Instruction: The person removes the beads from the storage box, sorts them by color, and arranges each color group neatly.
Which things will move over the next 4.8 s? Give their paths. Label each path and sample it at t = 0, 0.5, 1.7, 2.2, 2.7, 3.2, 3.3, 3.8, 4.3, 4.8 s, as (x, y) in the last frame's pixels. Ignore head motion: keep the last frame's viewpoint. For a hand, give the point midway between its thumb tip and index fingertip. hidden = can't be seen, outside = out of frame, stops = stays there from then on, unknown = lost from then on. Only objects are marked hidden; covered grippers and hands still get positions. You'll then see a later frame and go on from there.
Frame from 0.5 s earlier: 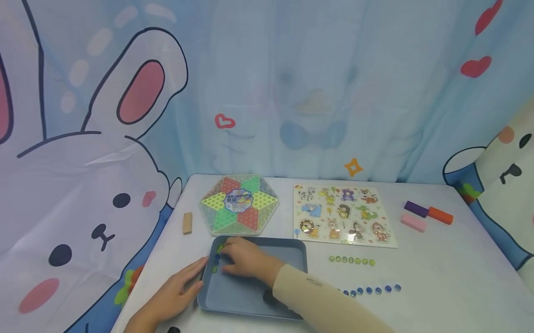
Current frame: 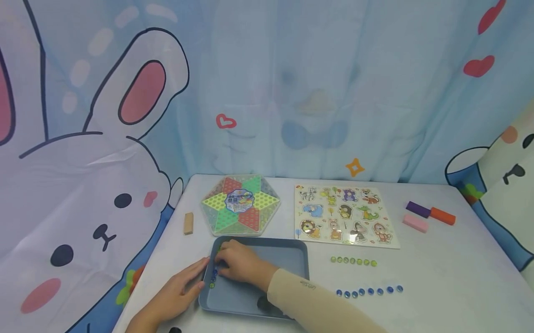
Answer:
blue glass bead: (214, 273) (214, 273) hidden (217, 280) (255, 246) (315, 231) (331, 232) (387, 247) (411, 283) (408, 287)
right hand: (225, 269) (222, 276) (218, 301) (227, 282) (263, 246) (324, 236) (339, 236) (395, 252) (419, 287) (417, 291)

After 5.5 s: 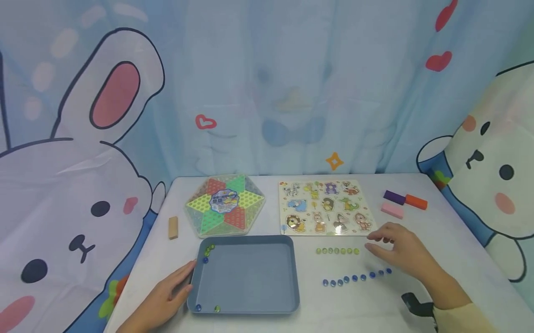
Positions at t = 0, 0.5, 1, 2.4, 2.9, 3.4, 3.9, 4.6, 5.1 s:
green glass bead: (217, 308) (217, 308) (217, 308) (219, 308) (239, 270) (292, 232) (344, 226) (364, 250) (363, 251)
right hand: (374, 245) (303, 242) (244, 271) (228, 308) (248, 270) (301, 235) (351, 230) (371, 253) (370, 254)

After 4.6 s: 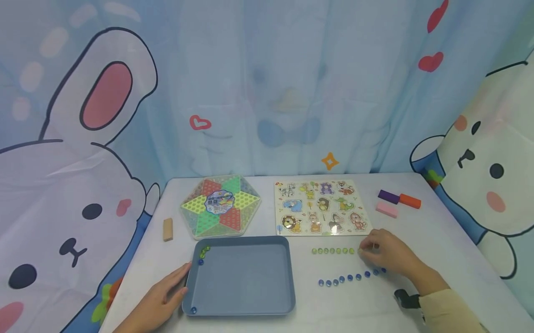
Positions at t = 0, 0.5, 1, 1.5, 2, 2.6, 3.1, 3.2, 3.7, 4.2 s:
blue glass bead: (194, 310) (194, 310) (194, 310) (194, 310) (194, 310) (194, 310) (195, 311) (196, 310) (213, 286) (241, 248)
right hand: (366, 252) (365, 253) (356, 241) (307, 234) (237, 257) (208, 299) (207, 312) (208, 312) (221, 286) (249, 251)

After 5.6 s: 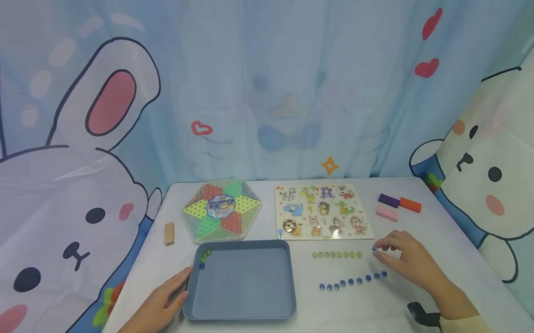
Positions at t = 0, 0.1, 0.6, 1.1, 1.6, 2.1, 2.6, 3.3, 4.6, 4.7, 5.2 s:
blue glass bead: (375, 249) (380, 254) (393, 271) stops
blue glass bead: (202, 265) (202, 265) (202, 265) (202, 265) (202, 265) (202, 265) (202, 265) (202, 265) (200, 269) (201, 270) (216, 253)
right hand: (380, 252) (387, 257) (400, 273) (399, 275) (379, 250) (301, 243) (253, 252) (219, 266) (210, 274) (210, 273) (225, 255)

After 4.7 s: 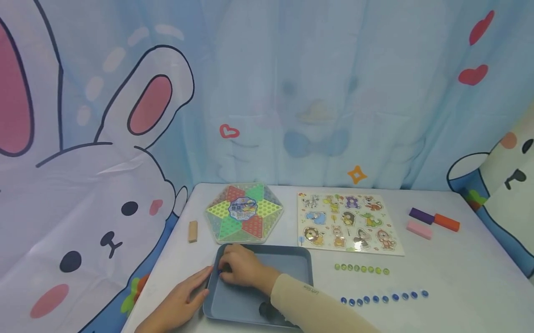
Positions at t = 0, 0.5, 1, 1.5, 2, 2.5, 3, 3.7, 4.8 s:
blue glass bead: (220, 269) (235, 254) (274, 238) (333, 231) (400, 248) (432, 280) (437, 292) stops
right hand: (229, 273) (244, 257) (283, 241) (341, 236) (407, 254) (440, 283) (443, 298) (425, 268) (263, 249)

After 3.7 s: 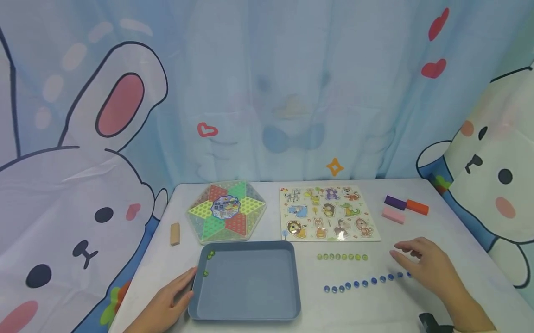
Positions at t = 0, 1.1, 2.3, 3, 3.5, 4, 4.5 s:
green glass bead: (205, 274) (205, 274) (206, 272) (218, 268) (254, 244) (304, 229) (348, 232)
right hand: (399, 251) (248, 246) (213, 277) (226, 268) (261, 246) (311, 233) (355, 237)

